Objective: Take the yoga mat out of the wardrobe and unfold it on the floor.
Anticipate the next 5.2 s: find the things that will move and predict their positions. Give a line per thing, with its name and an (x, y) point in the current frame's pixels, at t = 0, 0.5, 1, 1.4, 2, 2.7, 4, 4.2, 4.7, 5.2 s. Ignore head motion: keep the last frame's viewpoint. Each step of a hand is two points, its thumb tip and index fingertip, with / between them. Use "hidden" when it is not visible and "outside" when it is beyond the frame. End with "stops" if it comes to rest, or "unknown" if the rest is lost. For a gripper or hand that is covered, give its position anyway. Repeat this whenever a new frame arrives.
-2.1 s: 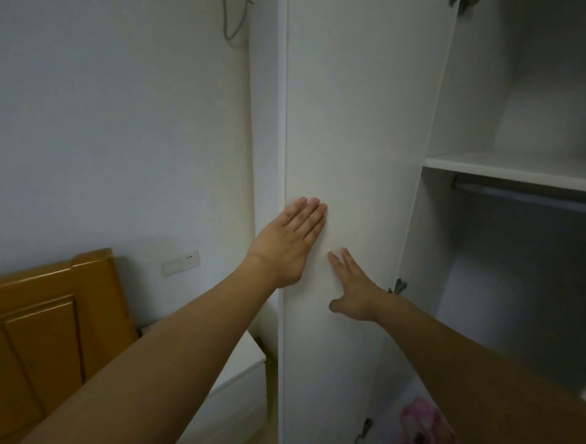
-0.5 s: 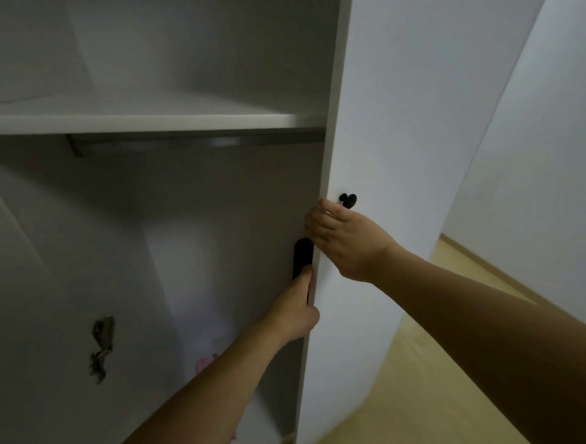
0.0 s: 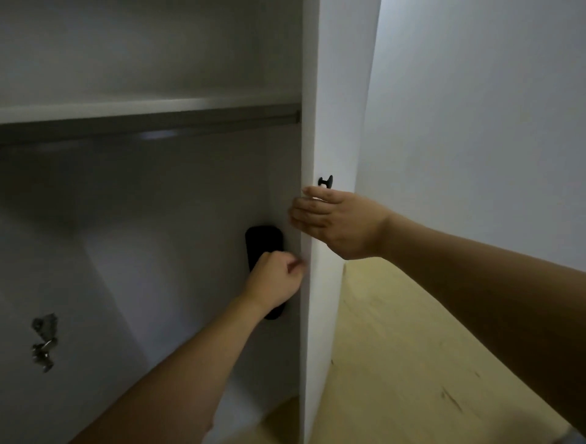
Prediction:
white wardrobe door with black knob: (337, 174) (387, 179) (414, 185) (436, 167) (441, 183) (377, 279) stops
black yoga mat: (264, 261) (264, 261) (264, 261) (264, 261) (264, 261) (264, 261) (264, 240) (266, 240) (274, 260) (297, 299)
left hand: (304, 264)/(297, 281) (396, 274)/(370, 267) (444, 249)/(415, 201) (434, 225)/(430, 182) (383, 224)/(387, 191) (270, 261)/(262, 246) (258, 235)/(255, 235) (263, 238)/(260, 236) (267, 259)/(265, 259) (286, 289)/(281, 293)
right hand: (328, 228)/(309, 212) (401, 225)/(404, 231) (484, 223)/(474, 211) (485, 220)/(477, 169) (414, 246)/(408, 214) (293, 258)/(297, 246) (265, 241)/(265, 235) (270, 244)/(266, 240) (277, 262)/(272, 256) (297, 295)/(291, 290)

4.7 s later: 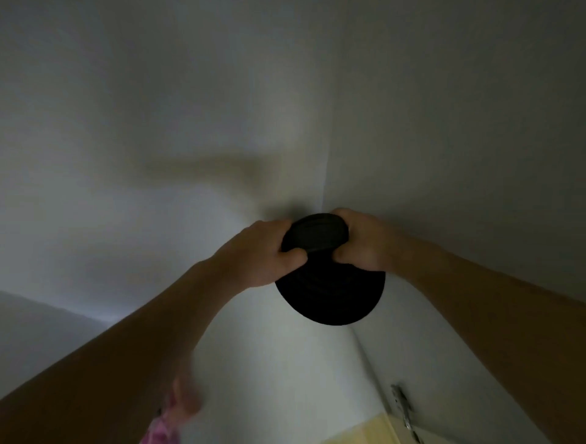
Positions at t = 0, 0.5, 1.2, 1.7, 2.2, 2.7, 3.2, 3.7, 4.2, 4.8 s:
black yoga mat: (328, 276) outside hidden hidden hidden hidden hidden hidden hidden hidden
left hand: (302, 248)/(298, 240) outside unknown
right hand: (333, 256)/(322, 229) outside unknown

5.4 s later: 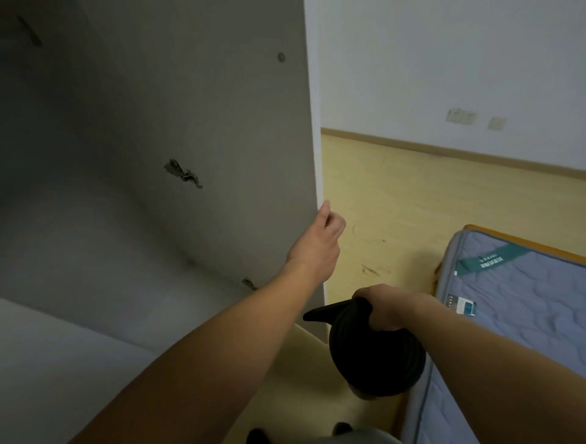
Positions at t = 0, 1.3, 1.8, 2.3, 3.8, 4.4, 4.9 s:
white wardrobe door with black knob: (243, 137) (116, 182) (121, 199) (121, 199) hidden hidden hidden
black yoga mat: (375, 350) (190, 346) (187, 332) (290, 277) (506, 102) outside outside
left hand: (329, 248)/(317, 231) (70, 317)/(85, 283) (150, 308)/(147, 276) (283, 267)/(276, 259) (518, 89)/(517, 86) outside outside
right hand: (370, 319)/(353, 305) (184, 315)/(172, 304) (193, 307)/(188, 293) (292, 256)/(292, 251) (523, 99)/(528, 105) outside outside

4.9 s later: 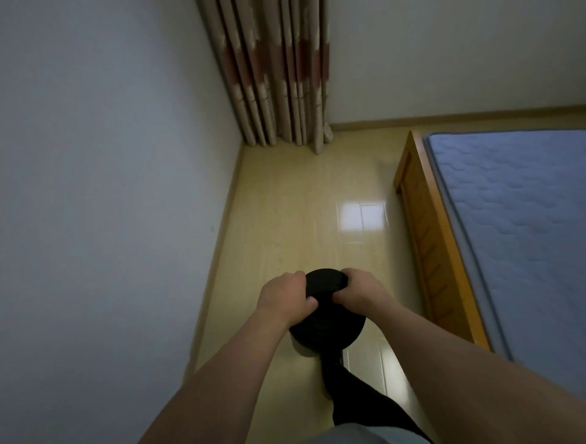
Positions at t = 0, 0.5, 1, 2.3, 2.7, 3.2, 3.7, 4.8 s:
black yoga mat: (327, 317) (279, 168) (253, 130) (285, 186) (278, 194) (273, 196) stops
left hand: (312, 295)/(301, 287) (268, 153)/(264, 150) (248, 121)/(247, 117) (310, 188)/(311, 169) (305, 196)/(311, 180) (299, 204)/(303, 186) (290, 204)/(292, 190) (290, 204)/(292, 191)
right hand: (333, 296)/(334, 285) (285, 158)/(287, 154) (256, 122)/(257, 115) (325, 174)/(322, 168) (325, 182)/(322, 179) (310, 202)/(317, 193) (309, 198)/(310, 191) (302, 202)/(304, 191)

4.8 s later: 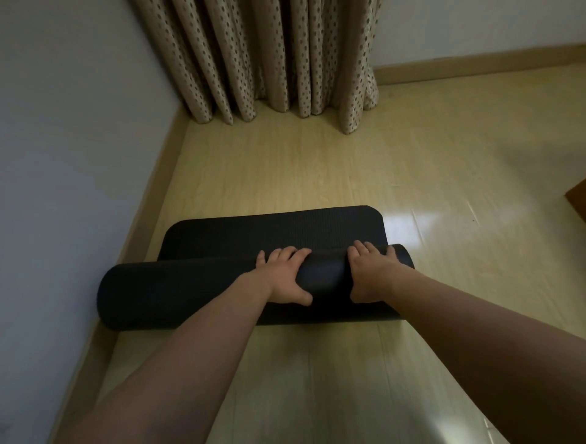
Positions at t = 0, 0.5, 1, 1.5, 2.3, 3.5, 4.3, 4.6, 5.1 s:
black yoga mat: (252, 276) (267, 292) (265, 297) (271, 303) (272, 328) (267, 339) (268, 423) outside outside
left hand: (310, 300)/(310, 247) (273, 336)/(276, 279) (271, 359)/(281, 296) (277, 370)/(278, 294) outside/(216, 391) outside outside outside unknown
right hand: (351, 293)/(347, 245) (343, 330)/(327, 269) (320, 338)/(323, 304) (307, 306)/(311, 297) outside/(289, 389) outside outside outside unknown

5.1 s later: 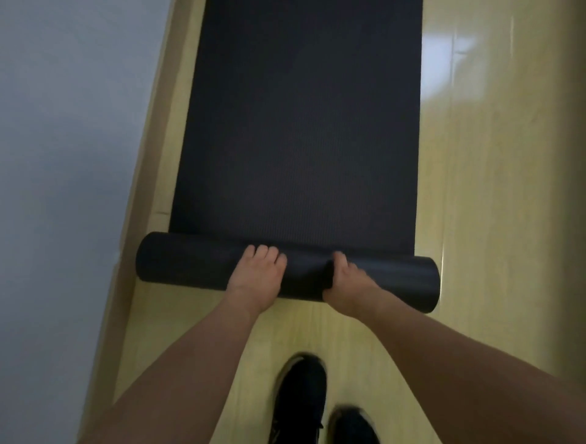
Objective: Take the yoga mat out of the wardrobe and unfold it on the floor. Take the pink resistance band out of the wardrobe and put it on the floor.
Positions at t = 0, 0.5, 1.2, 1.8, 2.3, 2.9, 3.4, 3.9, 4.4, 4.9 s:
black yoga mat: (298, 133) (294, 268) (279, 430) outside outside (311, 192) (311, 192) (311, 192) (311, 192) hidden
left hand: (283, 277)/(287, 250) (285, 416)/(281, 388) outside outside outside outside unknown
right hand: (328, 293)/(331, 257) (346, 433)/(355, 392) outside outside outside outside unknown

